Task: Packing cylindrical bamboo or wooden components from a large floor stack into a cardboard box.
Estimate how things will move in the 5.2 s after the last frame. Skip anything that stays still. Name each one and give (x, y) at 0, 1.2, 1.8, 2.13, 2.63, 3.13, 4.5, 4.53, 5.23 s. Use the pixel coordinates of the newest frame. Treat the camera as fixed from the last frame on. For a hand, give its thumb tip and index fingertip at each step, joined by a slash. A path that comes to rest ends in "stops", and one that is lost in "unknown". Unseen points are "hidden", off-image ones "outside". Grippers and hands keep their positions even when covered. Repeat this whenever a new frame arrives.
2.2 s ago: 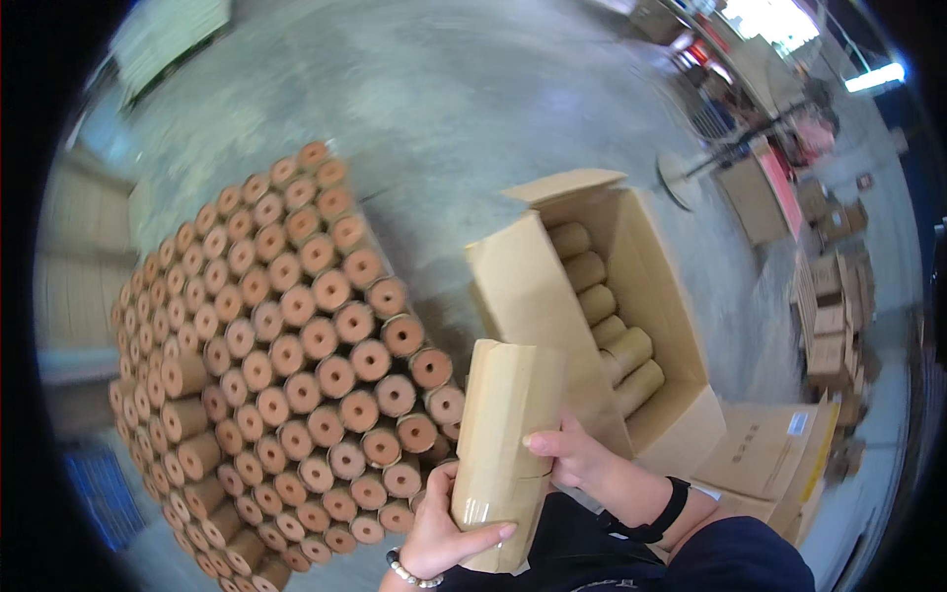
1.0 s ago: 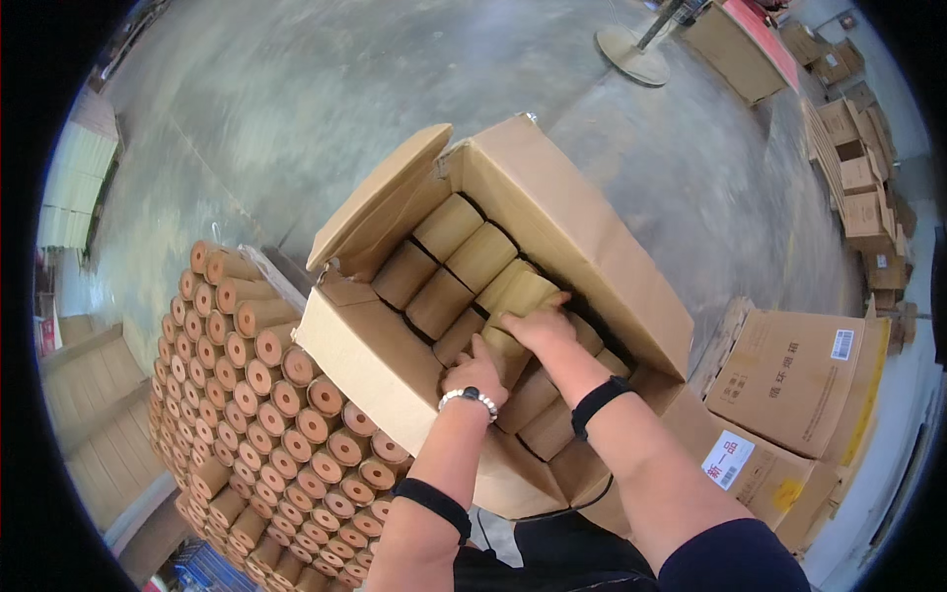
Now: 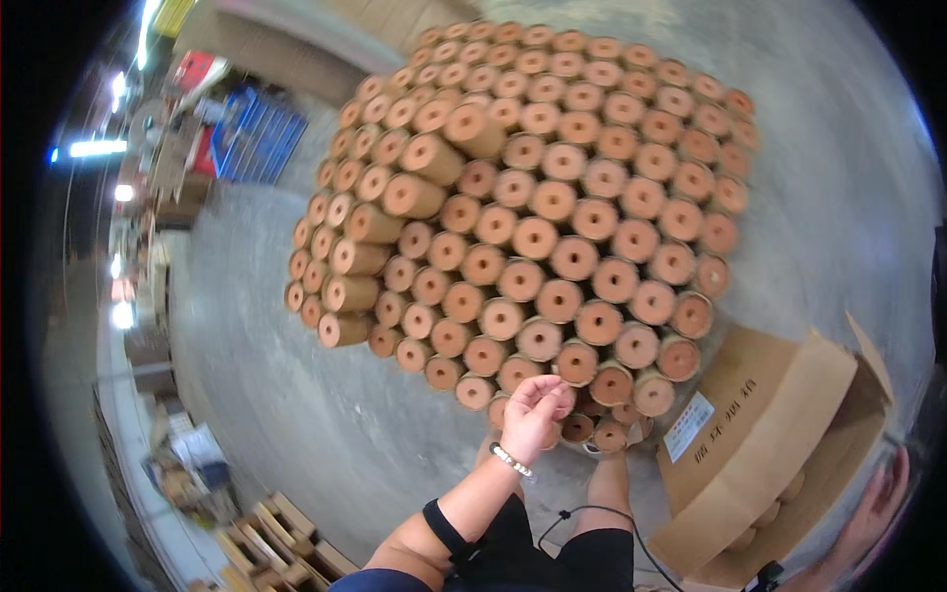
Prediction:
paper-wrapped clay cylinder: (352, 293) (290, 342) (279, 355) (314, 337) (760, 549) (842, 483) hidden hidden hidden
paper-wrapped clay cylinder: (360, 258) (365, 297) (416, 293) (439, 322) (743, 430) (827, 463) hidden hidden hidden
paper-wrapped clay cylinder: (343, 329) (343, 329) (343, 329) (343, 329) (343, 329) (343, 329) (343, 329) (343, 329) (337, 309)
left hand: (553, 389)/(555, 380) (354, 350)/(328, 357) (373, 402)/(371, 376) (428, 407)/(425, 367) (709, 494)/(696, 438) (761, 493)/(760, 464) (384, 350)/(373, 348) (365, 350)/(352, 351) (350, 308)/(319, 317)
right hand: (872, 467)/(891, 449) (375, 312)/(357, 296) (406, 316)/(427, 289) (438, 357)/(448, 324) (718, 477)/(732, 437) (828, 468)/(811, 454) (531, 352)/(525, 307) (446, 344)/(436, 307) (334, 279)/(309, 265)

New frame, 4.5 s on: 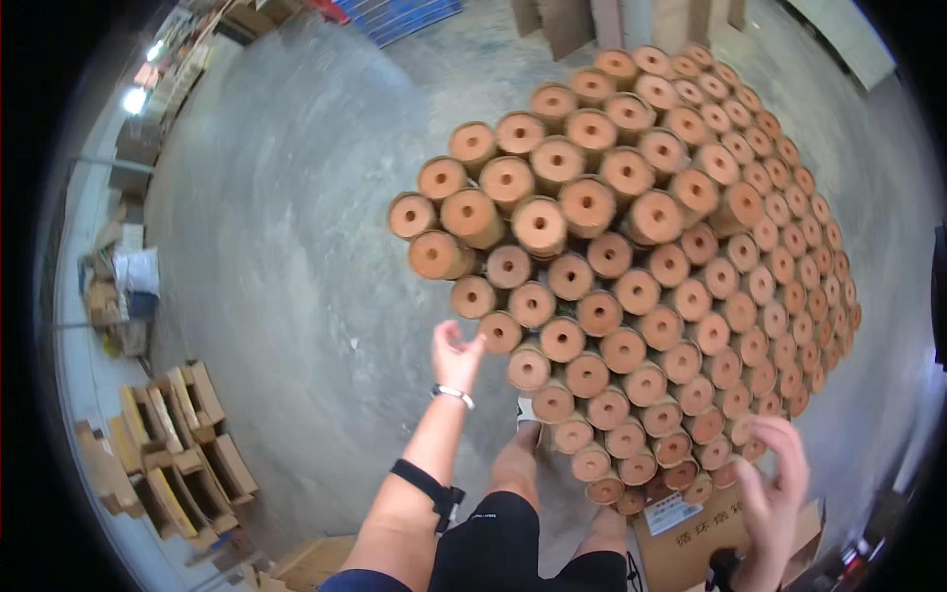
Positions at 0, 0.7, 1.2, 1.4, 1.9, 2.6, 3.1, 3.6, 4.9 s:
paper-wrapped clay cylinder: (440, 255) (442, 254) (430, 330) (462, 367) (696, 482) outside outside (789, 553) hidden
paper-wrapped clay cylinder: (471, 216) (464, 219) (473, 225) (495, 247) (770, 414) (776, 587) (785, 581) (777, 545) hidden
left hand: (485, 337)/(458, 324) (475, 266)/(420, 252) (422, 343)/(420, 319) (464, 396)/(460, 345) (673, 520)/(680, 443) outside/(766, 566) outside/(787, 574) (771, 553)/(797, 534) (645, 456)/(645, 440)
right hand: (747, 470)/(759, 435) (482, 223)/(456, 184) (494, 241)/(485, 207) (505, 259)/(527, 238) (772, 468)/(739, 413) outside/(765, 578) outside/(781, 576) (783, 543)/(763, 534) (776, 580)/(791, 573)

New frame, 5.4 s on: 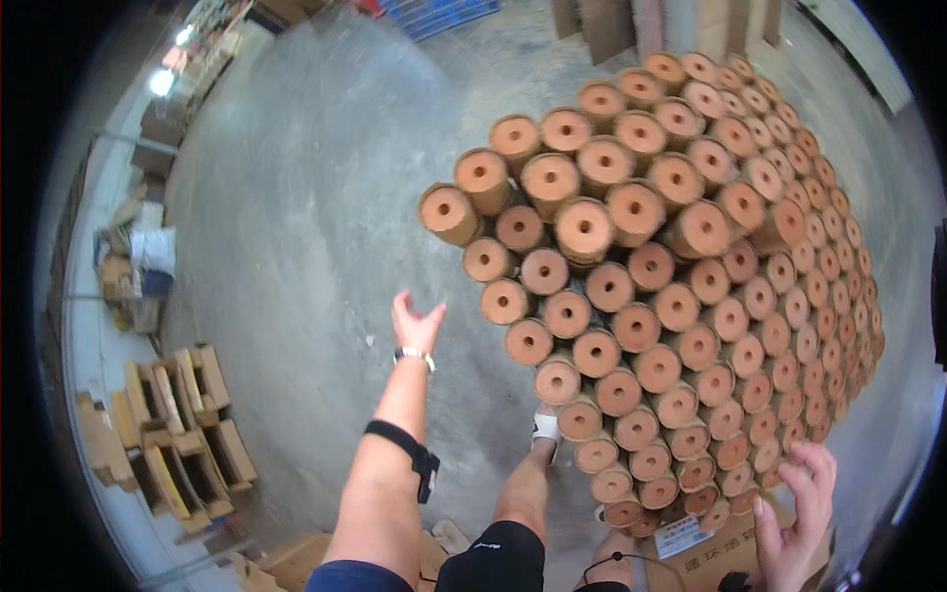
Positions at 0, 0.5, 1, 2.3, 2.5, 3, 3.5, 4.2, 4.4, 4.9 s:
paper-wrapped clay cylinder: (448, 213) (448, 213) (437, 214) (766, 563) outside outside hidden hidden hidden hidden
paper-wrapped clay cylinder: (482, 178) (461, 179) (471, 185) (797, 515) (795, 564) outside (781, 566) hidden hidden hidden
paper-wrapped clay cylinder: (633, 213) (633, 213) (633, 213) (633, 213) (633, 213) (633, 213) (633, 213) (633, 213) (633, 213) (615, 207)
left hand: (437, 311)/(401, 296) (472, 253)/(414, 226) (473, 232)/(421, 210) (732, 584)/(750, 524) outside/(776, 559) outside/(796, 588) outside/(810, 582) (561, 288)/(529, 264) (558, 270)/(521, 227) (594, 255)/(545, 207)
right hand: (767, 491)/(786, 454) (488, 190)/(450, 154) (485, 186)/(462, 172) (786, 563)/(796, 515) outside/(786, 563) outside (789, 566)/(774, 556) unknown

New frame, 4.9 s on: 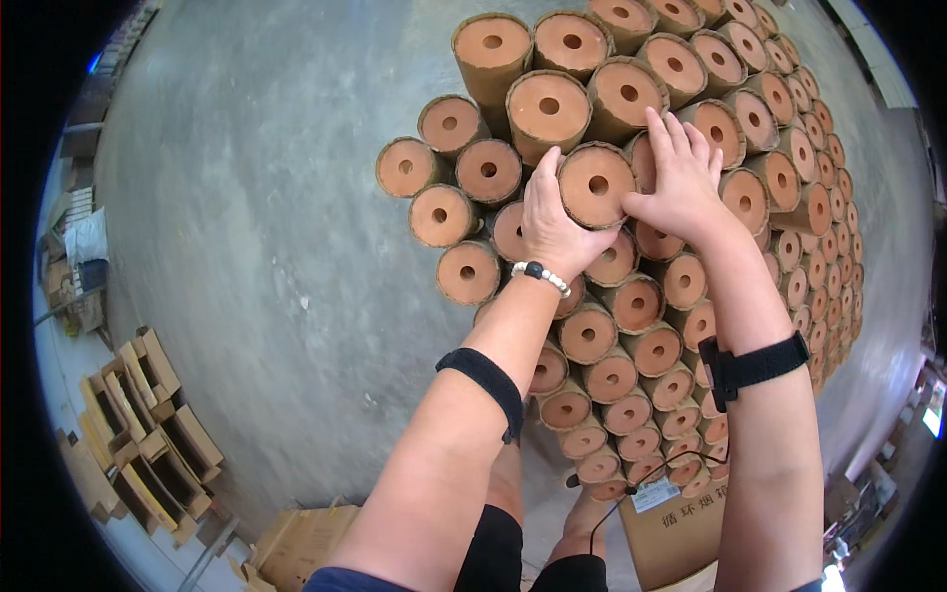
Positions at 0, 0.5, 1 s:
paper-wrapped clay cylinder: (596, 185) (535, 480) (576, 520)
paper-wrapped clay cylinder: (648, 160) (644, 187) (682, 303)
left hand: (615, 221)/(554, 150) (502, 483)/(533, 429) (574, 525)/(588, 478)
right hand: (633, 197)/(660, 113) (635, 229)/(667, 171) (681, 321)/(699, 288)

